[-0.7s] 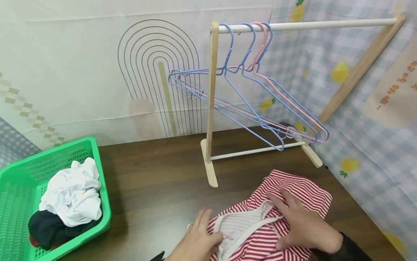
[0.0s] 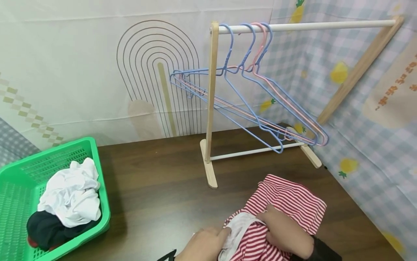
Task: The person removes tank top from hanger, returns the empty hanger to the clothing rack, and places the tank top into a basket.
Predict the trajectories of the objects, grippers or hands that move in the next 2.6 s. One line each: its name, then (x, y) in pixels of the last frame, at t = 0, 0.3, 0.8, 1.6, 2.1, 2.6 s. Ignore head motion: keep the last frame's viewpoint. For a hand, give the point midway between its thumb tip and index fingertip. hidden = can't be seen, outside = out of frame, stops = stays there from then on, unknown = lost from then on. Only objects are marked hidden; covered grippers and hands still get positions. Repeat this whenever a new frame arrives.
red and white striped tank top: (270, 221) (247, 220) (146, 193) (36, 188) (55, 203) (56, 208)
left hand: (227, 238) (214, 232) (122, 192) (0, 185) (36, 200) (51, 219)
right hand: (264, 230) (234, 223) (152, 179) (41, 177) (61, 195) (73, 203)

